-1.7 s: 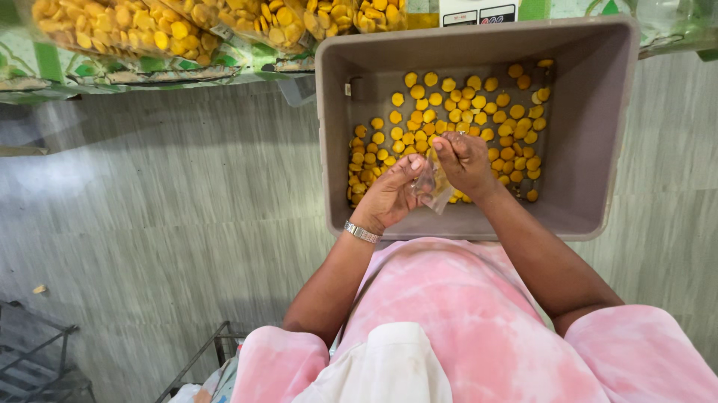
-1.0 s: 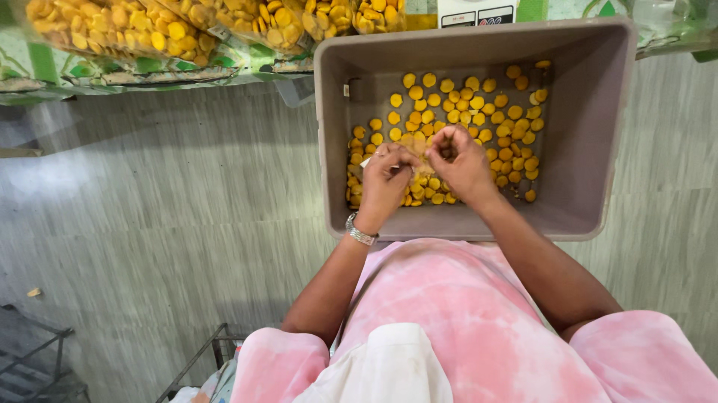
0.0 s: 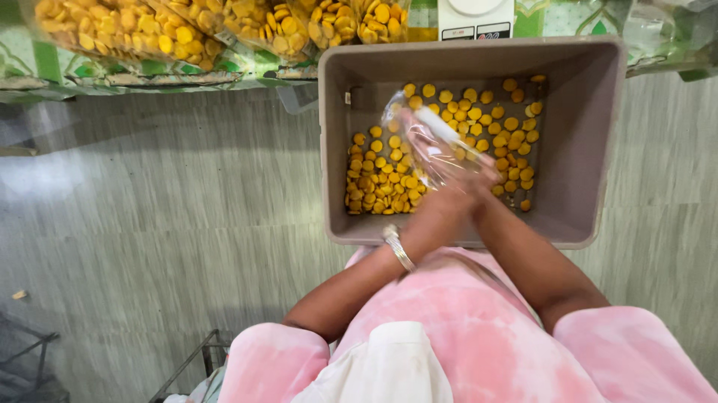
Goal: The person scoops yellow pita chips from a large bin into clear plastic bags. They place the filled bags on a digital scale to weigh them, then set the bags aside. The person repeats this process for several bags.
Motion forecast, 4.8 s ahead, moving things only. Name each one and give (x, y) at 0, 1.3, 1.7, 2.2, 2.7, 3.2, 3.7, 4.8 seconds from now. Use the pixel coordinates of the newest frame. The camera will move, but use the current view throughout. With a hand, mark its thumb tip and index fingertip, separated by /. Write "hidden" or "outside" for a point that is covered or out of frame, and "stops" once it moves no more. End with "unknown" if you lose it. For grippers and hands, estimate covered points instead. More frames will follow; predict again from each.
clear plastic bag with PITA label: (435, 143) (436, 194) (442, 194) (419, 172) (417, 161) (352, 155) (348, 160) (349, 154)
left hand: (460, 207)/(490, 175) (391, 150)/(412, 142) (401, 146)/(412, 146) (384, 157)/(392, 134) (405, 175)/(394, 152) (332, 192)/(335, 167) (314, 182)/(321, 163) (316, 177)/(324, 155)
right hand: (412, 147)/(403, 129) (428, 156)/(409, 162) (415, 188)/(405, 176) (421, 201)/(409, 206) (446, 173)/(435, 157) (506, 118)/(513, 116) (403, 173)/(408, 153) (386, 220)/(393, 195)

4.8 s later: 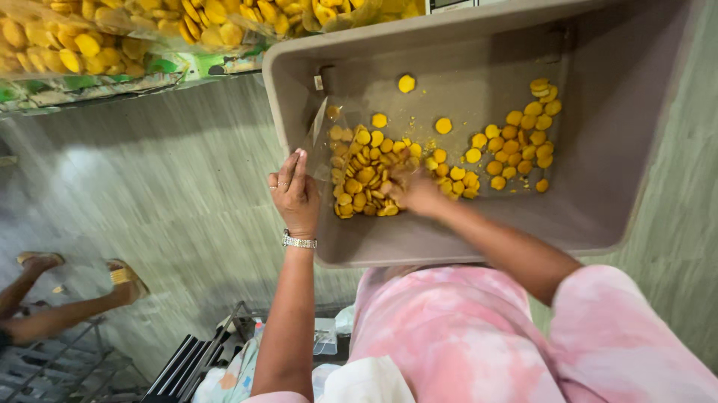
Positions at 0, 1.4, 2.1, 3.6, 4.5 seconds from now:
clear plastic bag with PITA label: (334, 143) (340, 152) (341, 152) (343, 152) (347, 157)
left hand: (300, 176)/(304, 152) (312, 183)/(313, 157) (312, 182)/(313, 159) (313, 186)/(291, 147) (320, 185)/(301, 146)
right hand: (388, 199)/(393, 168) (363, 173)/(356, 188) (359, 187)/(349, 208) (355, 186)/(357, 177) (370, 196)/(358, 217)

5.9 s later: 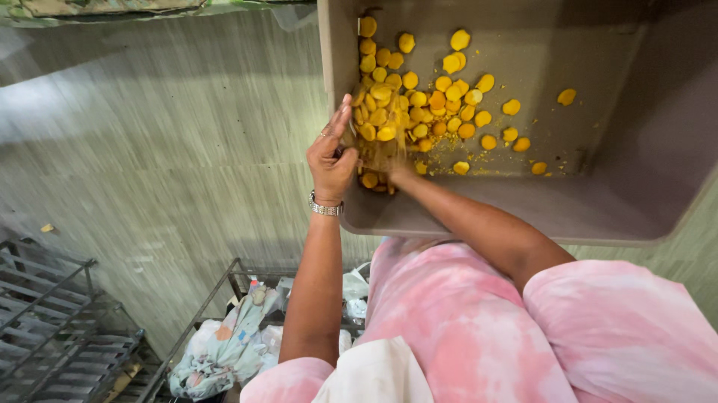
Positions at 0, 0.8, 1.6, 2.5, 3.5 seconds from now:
clear plastic bag with PITA label: (379, 118) (381, 130) (393, 132) (389, 130) (445, 80)
left hand: (347, 148)/(348, 106) (351, 159)/(351, 116) (369, 165)/(374, 114) (371, 166)/(362, 116) (428, 119)/(434, 32)
right hand: (350, 159)/(352, 147) (382, 155)/(364, 170) (438, 135)/(422, 120) (394, 188)/(386, 167) (492, 175)/(500, 131)

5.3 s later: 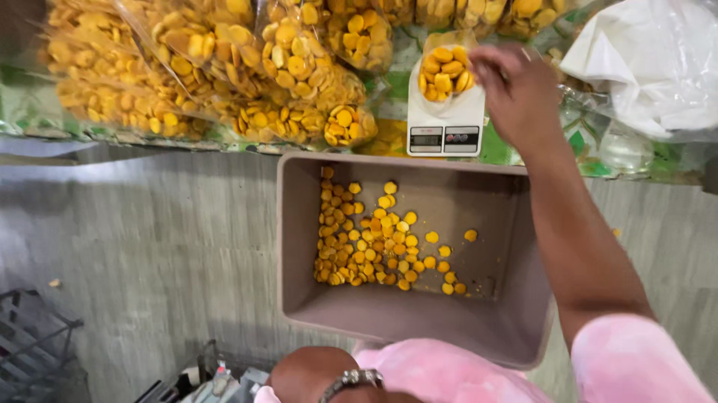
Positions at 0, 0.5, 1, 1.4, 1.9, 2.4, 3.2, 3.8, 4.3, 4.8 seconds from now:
clear plastic bag with PITA label: (447, 74) (462, 71) (474, 89) (474, 89) (474, 89) (473, 106) (192, 209) (176, 46) (231, 3) (231, 3)
right hand: (475, 83)/(474, 69) (464, 58)/(479, 39) (517, 85)/(511, 72) (531, 143)/(528, 112) (536, 142)/(547, 100) (494, 119)/(497, 116) (472, 262)/(488, 210) (504, 311)/(520, 279) (545, 311)/(552, 287) (613, 196)/(608, 190)

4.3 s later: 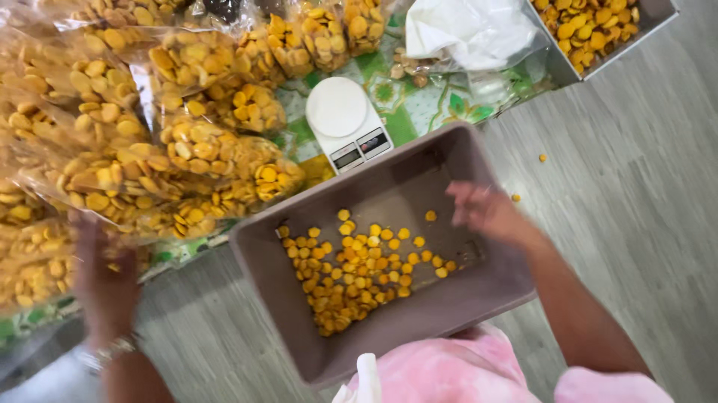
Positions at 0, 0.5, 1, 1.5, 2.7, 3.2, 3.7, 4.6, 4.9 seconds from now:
clear plastic bag with PITA label: hidden hidden hidden (445, 92) (381, 232) (375, 284) (386, 279) (399, 238) (379, 240)
yellow pen: hidden hidden hidden hidden hidden hidden hidden (461, 232) (462, 247)
left hand: (128, 252)/(94, 224) (363, 334)/(352, 308) (347, 309)/(338, 288) (351, 316)/(338, 290) (400, 240)/(396, 224) (388, 286)/(376, 276) (399, 284)/(386, 267) (427, 265)/(423, 249) (410, 269)/(406, 252)
right hand: (468, 214)/(461, 195) (468, 119)/(464, 118) (457, 104)/(456, 101) (455, 98)/(450, 91) (436, 264)/(431, 264) (416, 91)/(421, 85) (405, 95)/(414, 95) (440, 219)/(436, 228) (413, 237)/(439, 247)

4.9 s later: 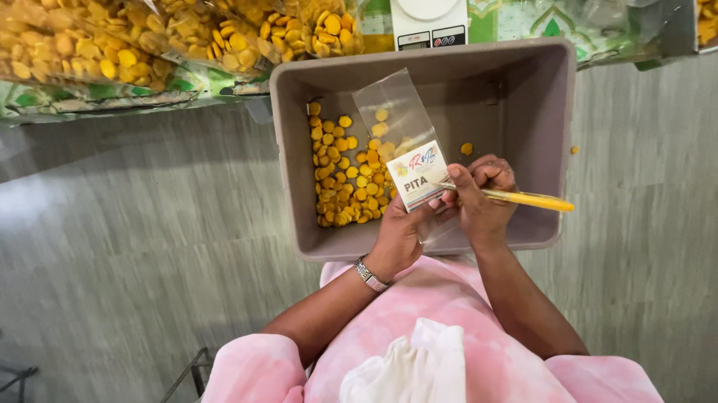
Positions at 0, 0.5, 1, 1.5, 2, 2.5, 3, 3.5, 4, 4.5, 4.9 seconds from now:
clear plastic bag with PITA label: (413, 160) (415, 153) (412, 152) (413, 151) (415, 151) (409, 148) (366, 178) (389, 183) (388, 182) (366, 184) (380, 186)
yellow pen: (507, 196) (523, 202) (520, 201) (521, 202) (512, 202) (548, 155) (560, 74) hidden hidden hidden hidden
left hand: (436, 202)/(438, 183) (434, 193)/(440, 175) (432, 192)/(440, 175) (431, 196)/(435, 170) (432, 195)/(434, 173) (422, 191)/(423, 163) (383, 202)/(378, 186) (407, 210)/(404, 197) (364, 168)/(373, 169) (340, 151)/(353, 170) (350, 144)/(363, 166)
right hand: (457, 167)/(480, 188) (482, 158)/(492, 187) (480, 156)/(492, 185) (473, 161)/(485, 187) (463, 162)/(478, 190) (513, 138)/(523, 145) (546, 73)/(550, 89) (543, 55)/(526, 54) (392, 163)/(396, 163) (358, 170)/(359, 157) (364, 162)/(367, 154)

